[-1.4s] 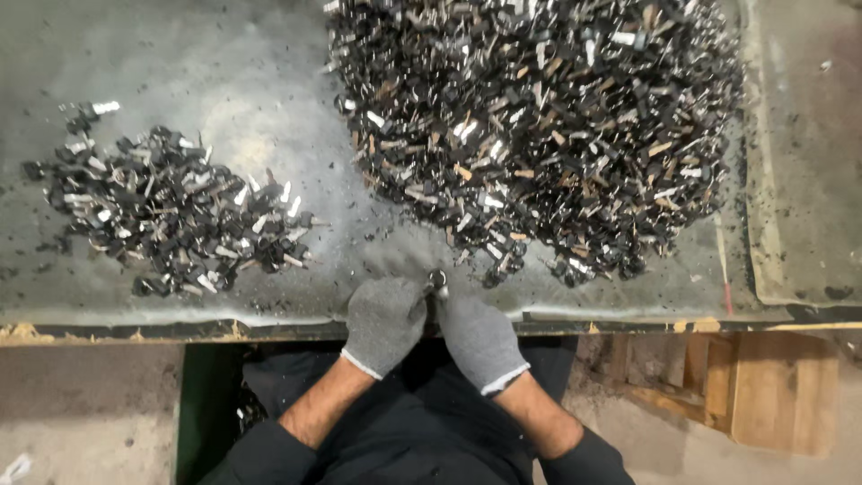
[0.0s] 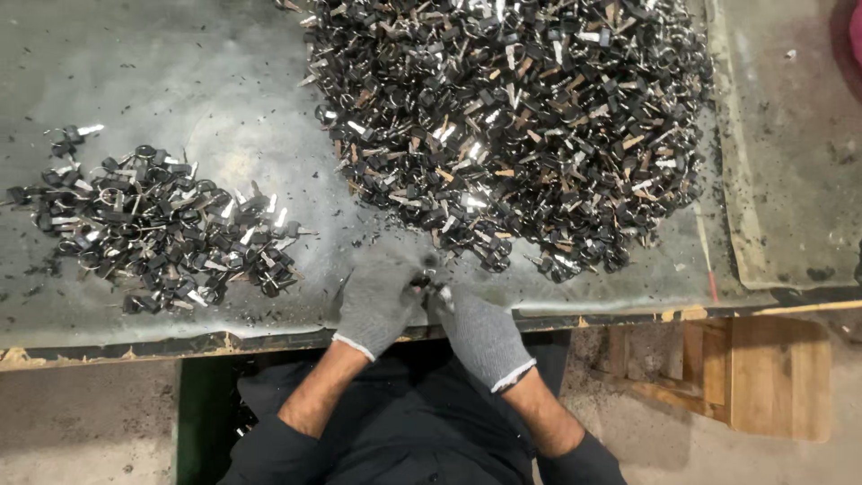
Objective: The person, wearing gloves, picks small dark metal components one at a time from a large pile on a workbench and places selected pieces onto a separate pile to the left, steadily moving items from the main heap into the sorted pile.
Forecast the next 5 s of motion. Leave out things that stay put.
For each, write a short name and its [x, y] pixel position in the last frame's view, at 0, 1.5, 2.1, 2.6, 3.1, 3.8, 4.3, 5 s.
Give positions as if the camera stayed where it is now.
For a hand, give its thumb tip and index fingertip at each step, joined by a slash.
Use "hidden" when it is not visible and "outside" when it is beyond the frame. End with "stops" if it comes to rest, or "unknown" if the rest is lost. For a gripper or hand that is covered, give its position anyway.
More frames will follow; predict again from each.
small metal trimming knife: [444, 294] hidden [426, 287] [427, 282] [429, 275] [425, 294] [446, 279] [444, 287]
left hand: [422, 292]/[424, 277] [407, 291]/[407, 281] [404, 292]/[412, 273] [402, 293]/[403, 278] [396, 300]/[398, 275] [400, 304]/[394, 305] stops
right hand: [448, 314]/[452, 305] [446, 301]/[445, 287] [428, 297]/[443, 290] [427, 297]/[436, 296] [418, 288]/[423, 273] [419, 302]/[426, 290] [421, 296]/[443, 271] [418, 294]/[435, 273]

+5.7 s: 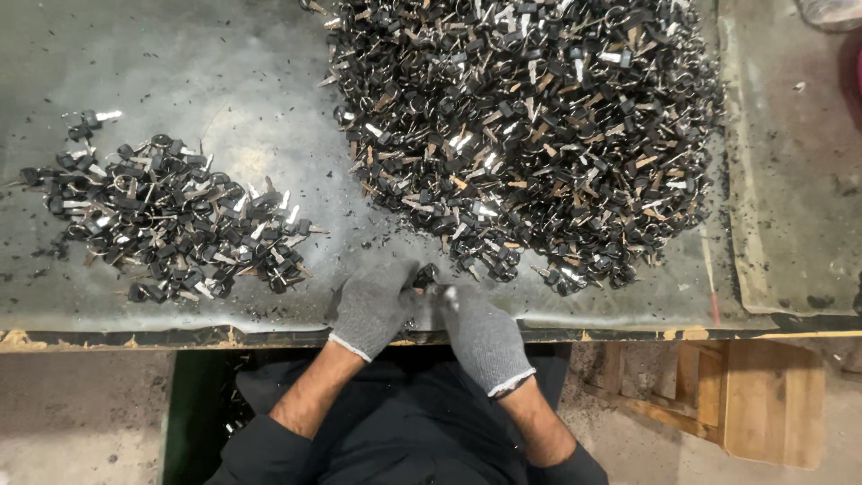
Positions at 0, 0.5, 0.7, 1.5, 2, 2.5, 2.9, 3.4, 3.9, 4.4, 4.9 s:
small metal trimming knife: [450, 295] [435, 296] [434, 298] [436, 296] [433, 296] [428, 294] [441, 302] [428, 303] [434, 289] [434, 297] [439, 290]
black-headed keys on a ring: [426, 276] [430, 281] [430, 283] [425, 282] [427, 280] [428, 278] [432, 289] [428, 284] [427, 279] [431, 287] [307, 256]
left hand: [413, 290]/[414, 273] [413, 300]/[415, 290] [413, 299]/[415, 292] [410, 298]/[409, 279] [412, 297]/[409, 286] [409, 300]/[426, 278] [412, 303]/[410, 293] [412, 308]/[416, 294] [414, 301]/[414, 292] [416, 304]/[411, 305] [473, 269]/[450, 263]
right hand: [444, 307]/[456, 294] [437, 311]/[448, 287] [440, 312]/[448, 291] [436, 311]/[443, 294] [431, 311]/[443, 285] [434, 308]/[443, 298] [439, 314]/[448, 307] [429, 309]/[438, 301] [435, 303]/[444, 275] [442, 309]/[452, 301] [453, 331]/[464, 303]

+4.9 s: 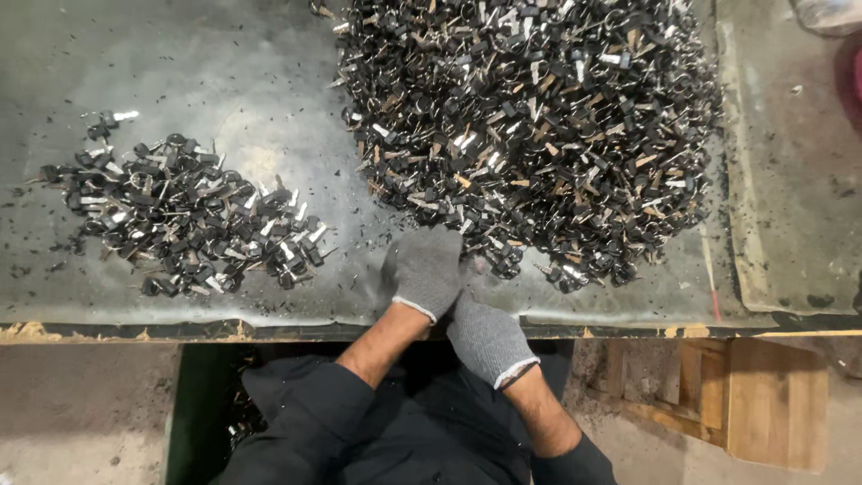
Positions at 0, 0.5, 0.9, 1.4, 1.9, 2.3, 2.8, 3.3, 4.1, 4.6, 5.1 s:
small metal trimming knife: [442, 286] [446, 280] [441, 281] [444, 285] [452, 271] [437, 293] [460, 303] [443, 286] [452, 285] [440, 285] [434, 287]
left hand: [476, 264]/[453, 259] [424, 288]/[423, 274] [422, 289]/[430, 272] [420, 289]/[434, 267] [420, 293]/[419, 278] [418, 294]/[417, 295] [464, 271]/[450, 254] [425, 288]/[424, 277] [420, 290]/[417, 279] [423, 291]/[423, 283] [415, 291]/[423, 268]
right hand: [456, 327]/[467, 299] [440, 295]/[456, 284] [437, 294]/[445, 285] [451, 300]/[455, 289] [443, 285]/[450, 273] [443, 306]/[454, 301] [464, 313]/[468, 291] [444, 301]/[451, 284] [447, 296]/[458, 279] [449, 294]/[457, 282] [437, 299]/[445, 283]

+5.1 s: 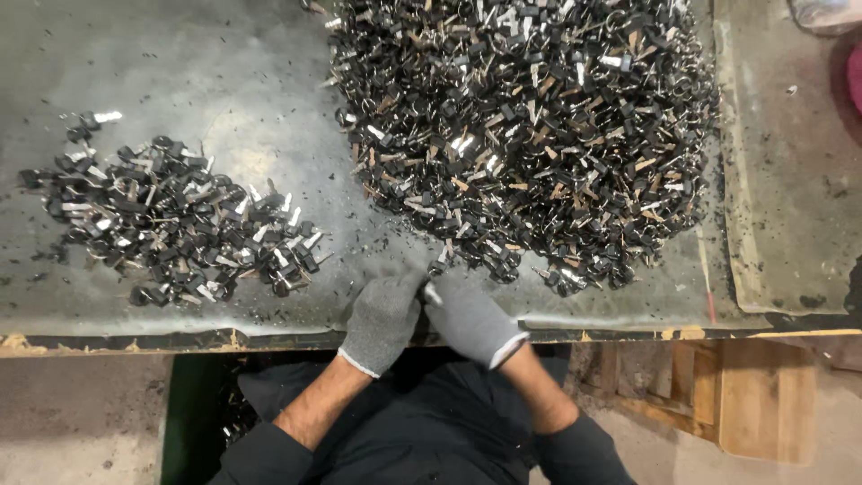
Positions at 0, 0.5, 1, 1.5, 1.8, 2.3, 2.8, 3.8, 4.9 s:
small metal trimming knife: [431, 292] [432, 301] [438, 299] [441, 317] [438, 315] [438, 305] [440, 293] stops
black-headed keys on a ring: [436, 268] [433, 274] [373, 263] [316, 238] stops
left hand: [412, 297]/[419, 273] [415, 304]/[414, 301] [406, 272]/[396, 282] [473, 276]/[470, 265] [419, 293]/[420, 267] [410, 302]/[415, 279] [408, 302]/[409, 290] [417, 295]/[411, 288] [414, 299]/[417, 289]
right hand: [434, 305]/[442, 288] [444, 311]/[451, 301] [443, 316]/[448, 299] [443, 331]/[456, 323] [438, 328]/[450, 314] [448, 329]/[447, 316] [434, 306]/[442, 288] [455, 309]/[452, 293] [440, 307]/[447, 286]

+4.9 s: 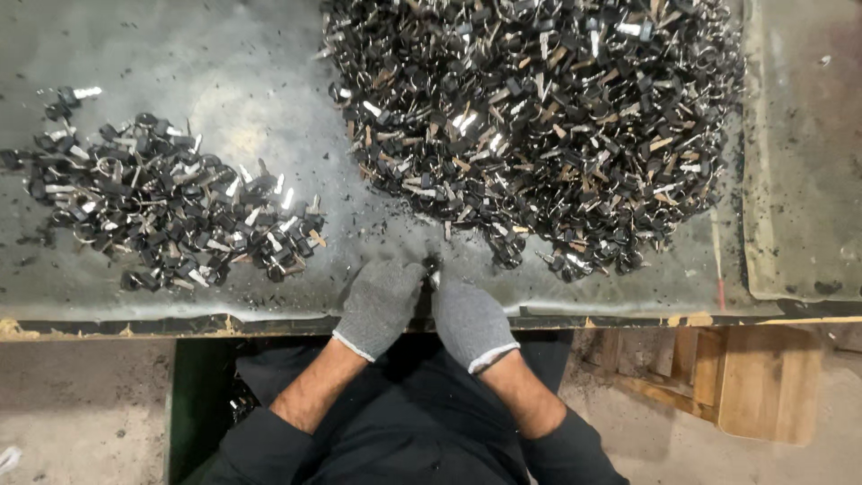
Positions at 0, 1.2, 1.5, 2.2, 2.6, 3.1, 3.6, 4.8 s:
left hand: [415, 285]/[418, 275] [413, 294]/[410, 291] [420, 291]/[412, 285] [415, 272]/[416, 262] [415, 282]/[420, 267] [418, 280]/[421, 270] [412, 282]/[430, 260] [412, 217]/[414, 213]
right hand: [441, 294]/[449, 272] [432, 300]/[445, 294] [435, 292]/[449, 281] [442, 296]/[453, 266] [443, 293]/[453, 285] [444, 288]/[450, 256] [434, 291]/[441, 278] [441, 286]/[449, 254]

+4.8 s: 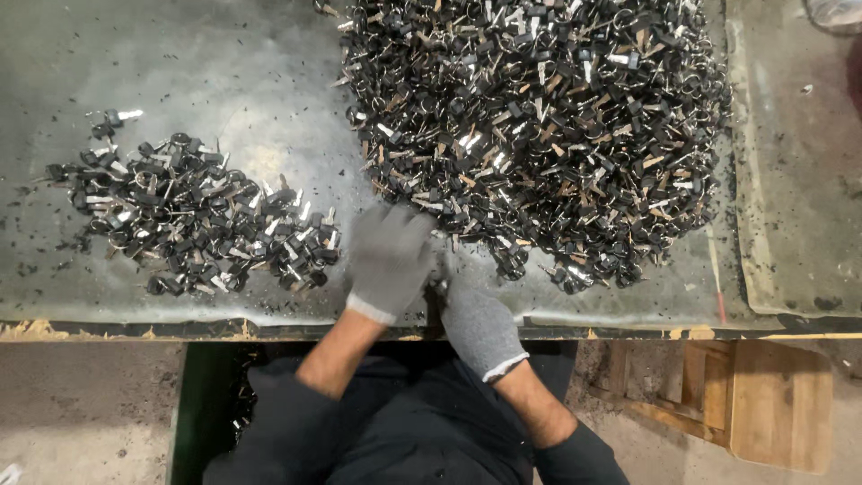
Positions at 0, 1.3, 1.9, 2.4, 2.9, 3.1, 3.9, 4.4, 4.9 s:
small metal trimming knife: [443, 287] [450, 298] [442, 280] [446, 280] [445, 287] [449, 293] [463, 273] [443, 299] [444, 297]
left hand: [421, 233]/[423, 229] [426, 286]/[421, 265] [423, 286]/[429, 272] [432, 284]/[427, 273] [424, 300]/[427, 286] [424, 297]/[425, 281] [425, 295]/[430, 275] [421, 293]/[433, 274] [416, 297]/[422, 277]
right hand: [448, 302]/[456, 271] [449, 311]/[456, 291] [448, 301]/[447, 281] [459, 298]/[462, 284] [454, 302]/[459, 290] [452, 301]/[462, 291] [449, 283]/[459, 255] [453, 315]/[455, 306] [440, 307]/[449, 307]

